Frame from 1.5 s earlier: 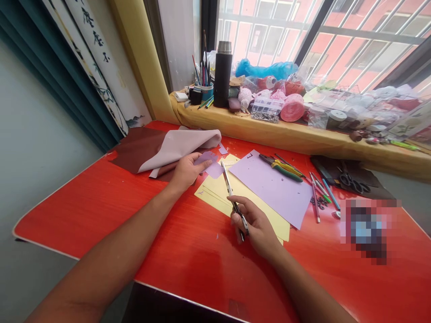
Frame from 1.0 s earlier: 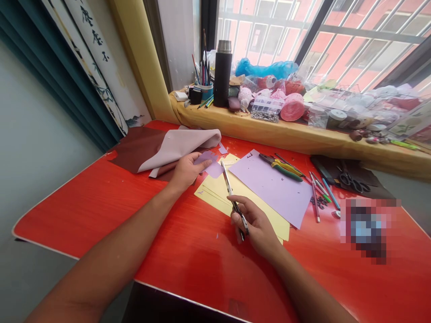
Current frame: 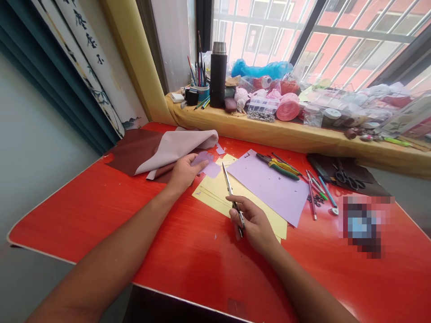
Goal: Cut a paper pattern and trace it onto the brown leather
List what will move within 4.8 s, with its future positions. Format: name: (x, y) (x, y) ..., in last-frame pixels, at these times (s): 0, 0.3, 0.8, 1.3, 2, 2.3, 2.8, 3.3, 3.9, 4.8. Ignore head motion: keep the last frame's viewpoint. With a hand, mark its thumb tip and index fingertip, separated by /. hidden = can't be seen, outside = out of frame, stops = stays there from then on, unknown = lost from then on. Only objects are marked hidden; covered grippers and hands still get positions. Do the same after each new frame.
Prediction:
purple paper pattern cutout: (207, 164) (215, 168) (235, 188) (243, 204) (237, 190) (237, 191) (237, 191) (236, 192) (233, 192) (230, 184)
large silver scissors: (234, 202) (240, 198) (247, 197) (259, 193) (254, 194) (253, 195) (252, 195) (252, 195) (249, 193) (248, 192)
left hand: (211, 160)/(206, 163) (220, 167)/(214, 167) (238, 185)/(233, 182) (244, 206)/(239, 205) (243, 192)/(235, 193) (244, 193)/(234, 194) (243, 193)/(234, 195) (242, 193)/(234, 195) (238, 187)/(229, 192) (233, 178)/(226, 185)
right hand: (230, 208)/(225, 201) (233, 200)/(229, 200) (239, 197)/(241, 206) (254, 187)/(251, 194) (248, 191)/(245, 196) (247, 192)/(245, 198) (246, 192)/(245, 198) (246, 192)/(244, 199) (242, 194)/(241, 199) (242, 193)/(239, 197)

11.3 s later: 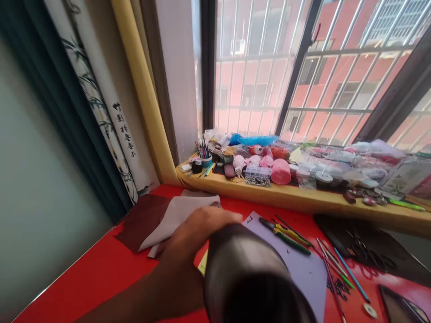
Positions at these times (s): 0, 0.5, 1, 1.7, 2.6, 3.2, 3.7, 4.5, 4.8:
purple paper pattern cutout: hidden (233, 296) (233, 296) (233, 296) (233, 296) (233, 296) (233, 296) (235, 307) (234, 312)
large silver scissors: hidden (253, 273) (252, 268) (254, 268) (257, 275) (256, 272) (254, 274) (259, 282) (259, 283)
black thermos: (249, 276) (213, 155) (215, 153) stops
left hand: (238, 265)/(237, 219) (222, 162)/(213, 154) unknown

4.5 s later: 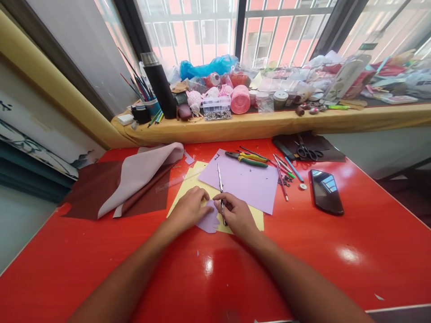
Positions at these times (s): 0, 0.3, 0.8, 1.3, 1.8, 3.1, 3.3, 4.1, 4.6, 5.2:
purple paper pattern cutout: (209, 221) (207, 223) (191, 208) (193, 209) (190, 205) (193, 197) (195, 193) (202, 219) (198, 209) (200, 217)
large silver scissors: (222, 196) (221, 196) (219, 197) (232, 186) (272, 200) stops
left hand: (211, 204)/(207, 201) (212, 203)/(207, 206) (192, 192)/(186, 194) (191, 193)/(189, 192) (187, 189)/(186, 191) (186, 191)/(184, 191) (187, 192)/(184, 194) (196, 206)/(206, 203) (199, 199)/(197, 207) (197, 200)/(195, 212)
right hand: (215, 202)/(213, 203) (214, 203)/(210, 205) (212, 206)/(211, 207) (227, 200)/(225, 200) (272, 214)/(268, 207) (234, 215)/(231, 209) (214, 208)/(214, 204) (213, 207)/(219, 216) (210, 199)/(215, 210) (210, 202)/(218, 214)

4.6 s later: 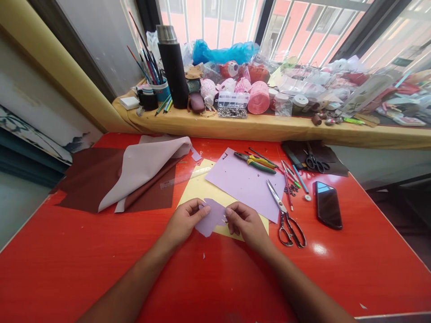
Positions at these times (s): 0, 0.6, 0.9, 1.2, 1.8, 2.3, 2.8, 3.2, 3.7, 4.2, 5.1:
purple paper pattern cutout: (212, 217) (214, 226) (213, 227) (211, 219) (218, 224) (220, 221) (214, 210) (220, 217) (224, 212) (217, 216) (222, 222)
left hand: (212, 205)/(207, 212) (210, 207)/(206, 217) (209, 204)/(204, 216) (204, 200)/(200, 211) (208, 202)/(206, 213) (219, 213)/(215, 219) (209, 203)/(205, 212) (217, 210)/(211, 216) (199, 195)/(203, 203) (213, 207)/(209, 215) (220, 213)/(214, 221)
right hand: (225, 207)/(226, 217) (225, 211)/(229, 221) (228, 208)/(232, 222) (234, 205)/(229, 214) (227, 211)/(230, 224) (229, 211)/(231, 223) (236, 208)/(227, 210) (229, 211)/(232, 222) (234, 207)/(235, 218) (227, 211)/(230, 223) (229, 211)/(231, 223)

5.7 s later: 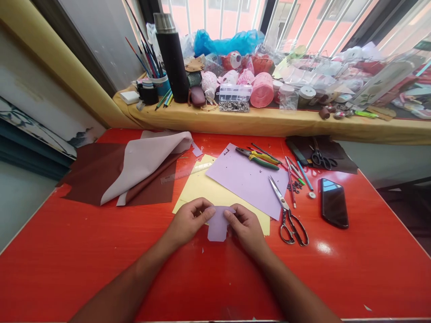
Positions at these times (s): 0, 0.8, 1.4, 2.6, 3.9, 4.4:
purple paper pattern cutout: (218, 223) (218, 224) (219, 221) (217, 227) (217, 218) (234, 198)
brown leather sheet with pale backing: (128, 169) (128, 169) (128, 169) (128, 169) (125, 162) (117, 195)
clear plastic ruler: (187, 172) (187, 172) (187, 172) (235, 174) (231, 176) (231, 176)
left hand: (215, 207)/(212, 213) (216, 209)/(209, 218) (205, 199)/(202, 209) (223, 173)/(227, 174) (118, 127)/(117, 130) (136, 125)/(140, 114)
right hand: (224, 209)/(227, 221) (227, 209)/(224, 215) (229, 205)/(230, 218) (226, 209)/(227, 220) (222, 201)/(225, 213) (248, 178)/(250, 177)

